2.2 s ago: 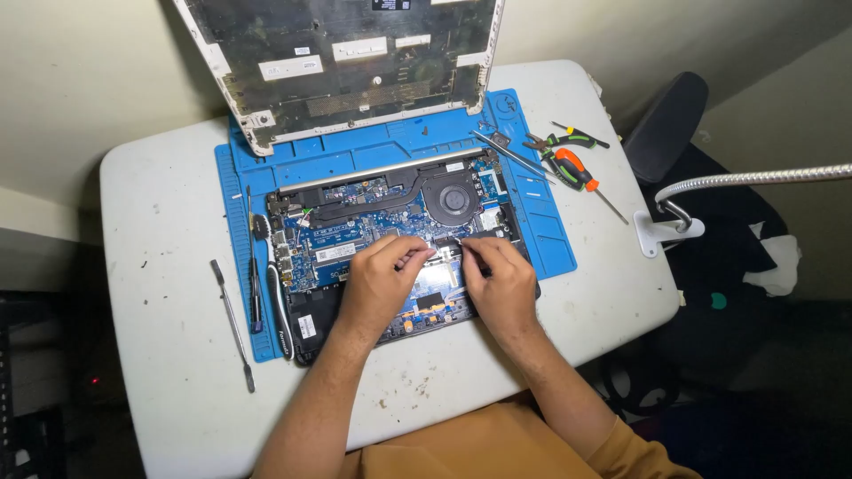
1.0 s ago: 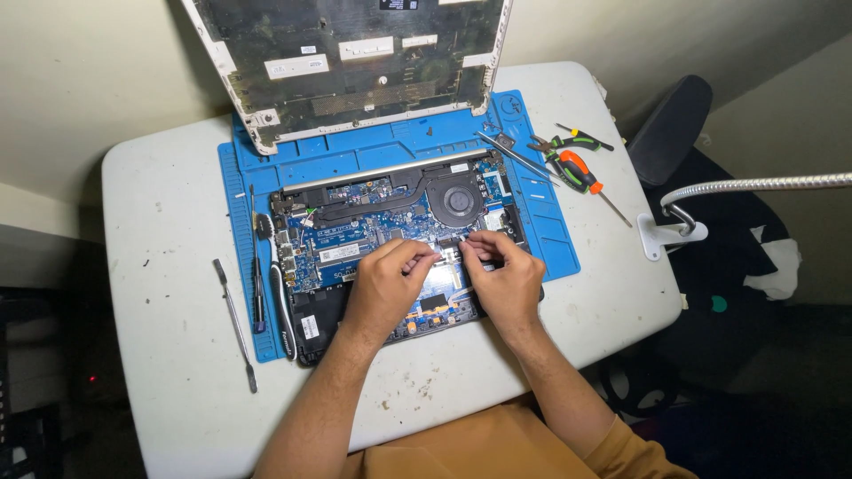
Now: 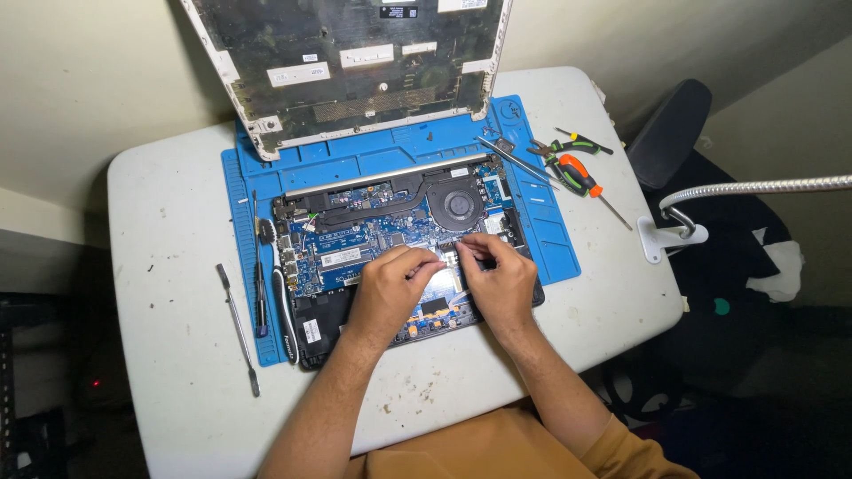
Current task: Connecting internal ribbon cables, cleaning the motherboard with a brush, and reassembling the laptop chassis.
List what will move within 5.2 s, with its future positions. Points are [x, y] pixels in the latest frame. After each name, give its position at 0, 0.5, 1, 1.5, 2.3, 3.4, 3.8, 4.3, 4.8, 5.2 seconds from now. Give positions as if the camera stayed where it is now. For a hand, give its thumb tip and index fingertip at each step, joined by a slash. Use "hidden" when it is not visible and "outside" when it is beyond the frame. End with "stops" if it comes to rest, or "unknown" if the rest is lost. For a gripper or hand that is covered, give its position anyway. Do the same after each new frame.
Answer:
small blue ribbon cable piece: hidden hidden hidden [446, 259] [475, 276] [484, 309] [474, 300] hidden hidden hidden
left hand: [439, 261]/[441, 258] [438, 260]/[441, 256] [427, 254]/[438, 232] [437, 256]/[433, 227] [468, 279]/[470, 271] [478, 320]/[478, 310] [464, 304]/[463, 297] [377, 252]/[379, 247] [391, 263]/[390, 261] [397, 267]/[387, 273]
right hand: [459, 245]/[463, 241] [470, 237]/[470, 227] [465, 232]/[465, 227] [451, 256]/[449, 248] [485, 272]/[478, 283] [492, 299]/[492, 299] [481, 296]/[486, 301] [491, 258]/[489, 260] [471, 244]/[467, 242] [467, 241]/[465, 240]

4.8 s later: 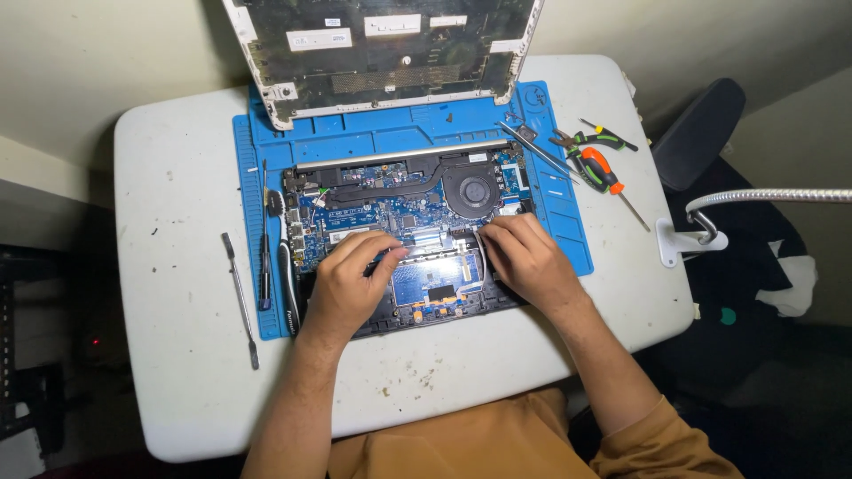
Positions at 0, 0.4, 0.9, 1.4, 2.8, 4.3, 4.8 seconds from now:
left hand: [403, 247]/[402, 245] [409, 252]/[398, 257] [409, 255]/[397, 260] [409, 255]/[395, 261] [410, 253]/[399, 261] [458, 232]/[468, 223] [456, 234]/[472, 227]

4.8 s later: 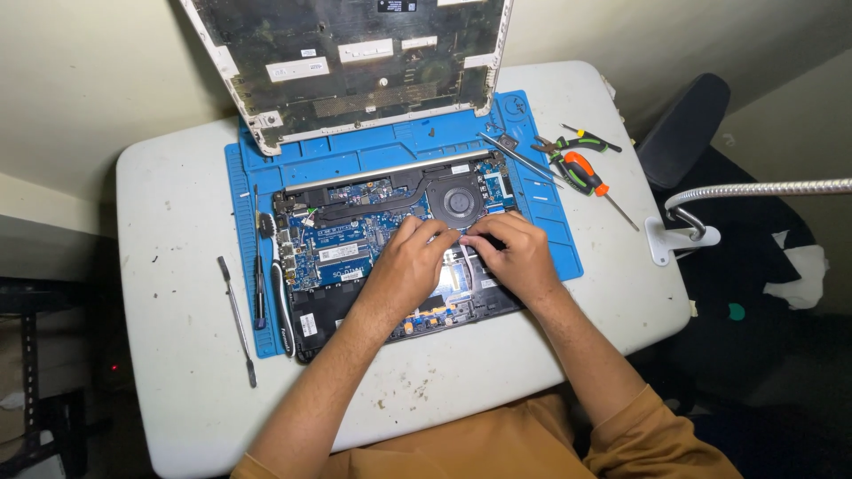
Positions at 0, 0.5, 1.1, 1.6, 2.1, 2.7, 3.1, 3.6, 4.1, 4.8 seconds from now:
black and white toothbrush: [277, 285] [277, 285] [277, 285] [277, 285] [277, 285] [277, 285] [277, 285] [277, 285] [277, 285] [262, 267]
left hand: [440, 245]/[456, 237] [444, 253]/[455, 243] [434, 250]/[442, 246] [433, 252]/[447, 241] [439, 262]/[459, 243] [435, 260]/[459, 243] [430, 272]/[439, 245] [302, 284]/[288, 267] [281, 309]/[280, 290] [273, 289]/[260, 262]
right hand: [463, 236]/[466, 236] [471, 234]/[475, 234] [466, 268]/[470, 249] [468, 267]/[472, 257] [485, 254]/[490, 255] [519, 238]/[524, 237] [507, 238]/[510, 214] [480, 252]/[482, 220] [477, 255]/[481, 222] [496, 235]/[500, 224]

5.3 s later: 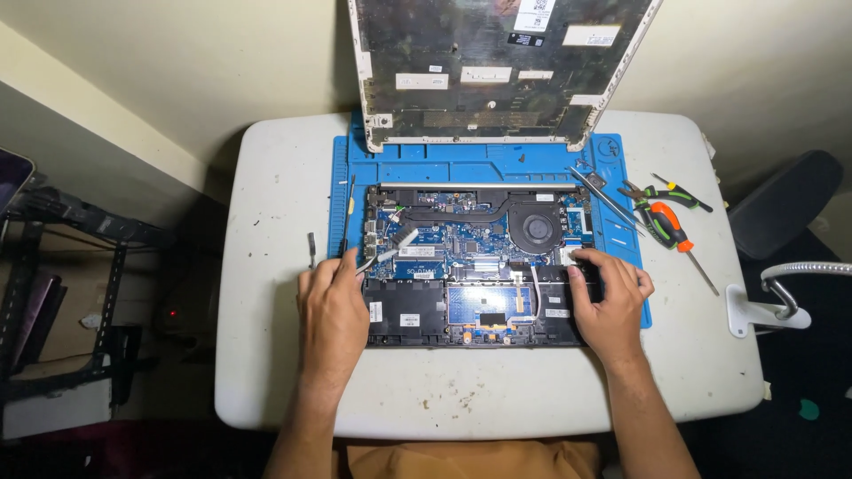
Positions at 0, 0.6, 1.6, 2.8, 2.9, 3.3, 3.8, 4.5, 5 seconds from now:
black and white toothbrush: [373, 261] [433, 268] [427, 247] [535, 209] [553, 232] [564, 192] [583, 222] [576, 233] [506, 201]
left hand: [355, 278]/[354, 253] [406, 309]/[425, 271] [406, 286]/[420, 256] [489, 244]/[513, 222] [508, 253]/[533, 241] [518, 218]/[543, 204] [538, 232]/[560, 229] [528, 240]/[548, 239] [462, 222]/[486, 210]
right hand: [573, 267]/[576, 256] [571, 269]/[574, 258] [570, 266]/[576, 256] [593, 264]/[595, 252] [598, 266]/[601, 254] [601, 270]/[602, 255] [608, 277]/[612, 257] stops

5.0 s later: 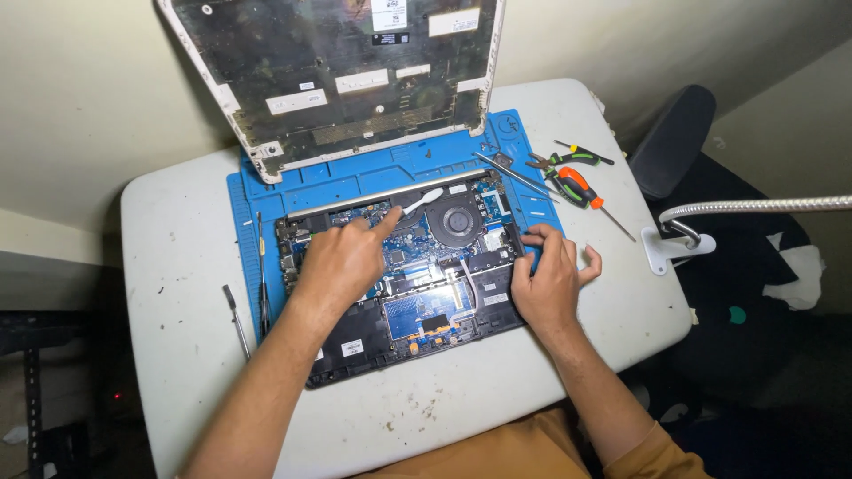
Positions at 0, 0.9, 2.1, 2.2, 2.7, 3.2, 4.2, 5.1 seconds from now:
black and white toothbrush: [405, 212] [363, 246] [489, 310] [482, 289] [487, 312] [387, 293] [298, 310] [245, 254]
left hand: [374, 238]/[397, 219] [338, 289]/[357, 256] [454, 343]/[481, 316] [446, 318]/[473, 297] [452, 327]/[477, 313] [355, 328]/[378, 301] [283, 352]/[286, 315] [231, 305]/[235, 259]
right hand: [532, 256]/[530, 235] [529, 256]/[529, 234] [555, 254]/[532, 243] [556, 254]/[531, 243] [515, 267]/[483, 235] [493, 263]/[475, 239] [486, 255]/[479, 240] [504, 252]/[498, 237]

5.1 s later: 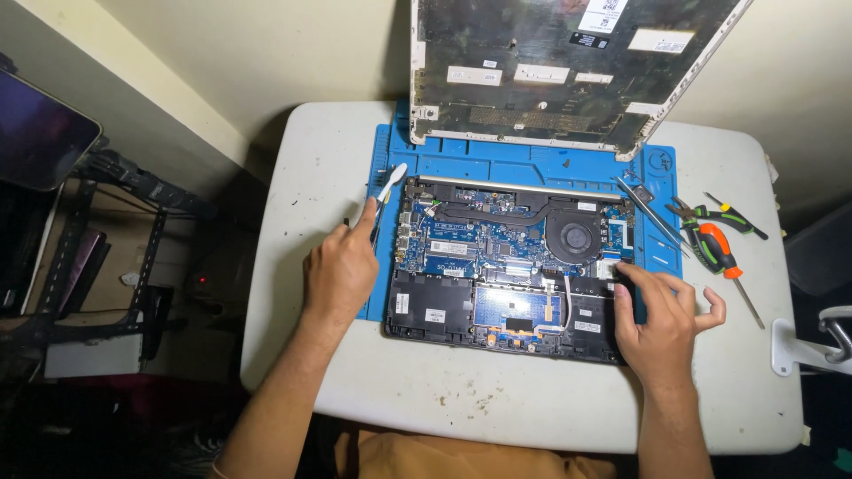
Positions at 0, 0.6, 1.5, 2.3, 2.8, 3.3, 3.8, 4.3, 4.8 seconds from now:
black and white toothbrush: [381, 200] [421, 208] [539, 243] [584, 271] [590, 279] [600, 277] [540, 287] [471, 277] [403, 222]
thin dark-handled precision tool: [388, 231] [388, 231] [388, 231] [383, 172] [396, 168] [374, 186] [379, 220] [384, 225] [384, 225]
left hand: [354, 239]/[371, 200] [395, 244]/[409, 211] [384, 258]/[366, 242] [380, 201]/[373, 184] [396, 191]/[386, 169] [369, 209]/[369, 193] [373, 252]/[367, 243] [441, 303]/[453, 286] [385, 274]/[392, 241]
right hand: [623, 286]/[621, 270] [620, 284]/[618, 268] [572, 249]/[572, 237] [609, 281]/[606, 281] [613, 290]/[609, 287] [614, 289]/[614, 287] [560, 295]/[573, 284] [490, 303]/[491, 272] [593, 257]/[618, 240]

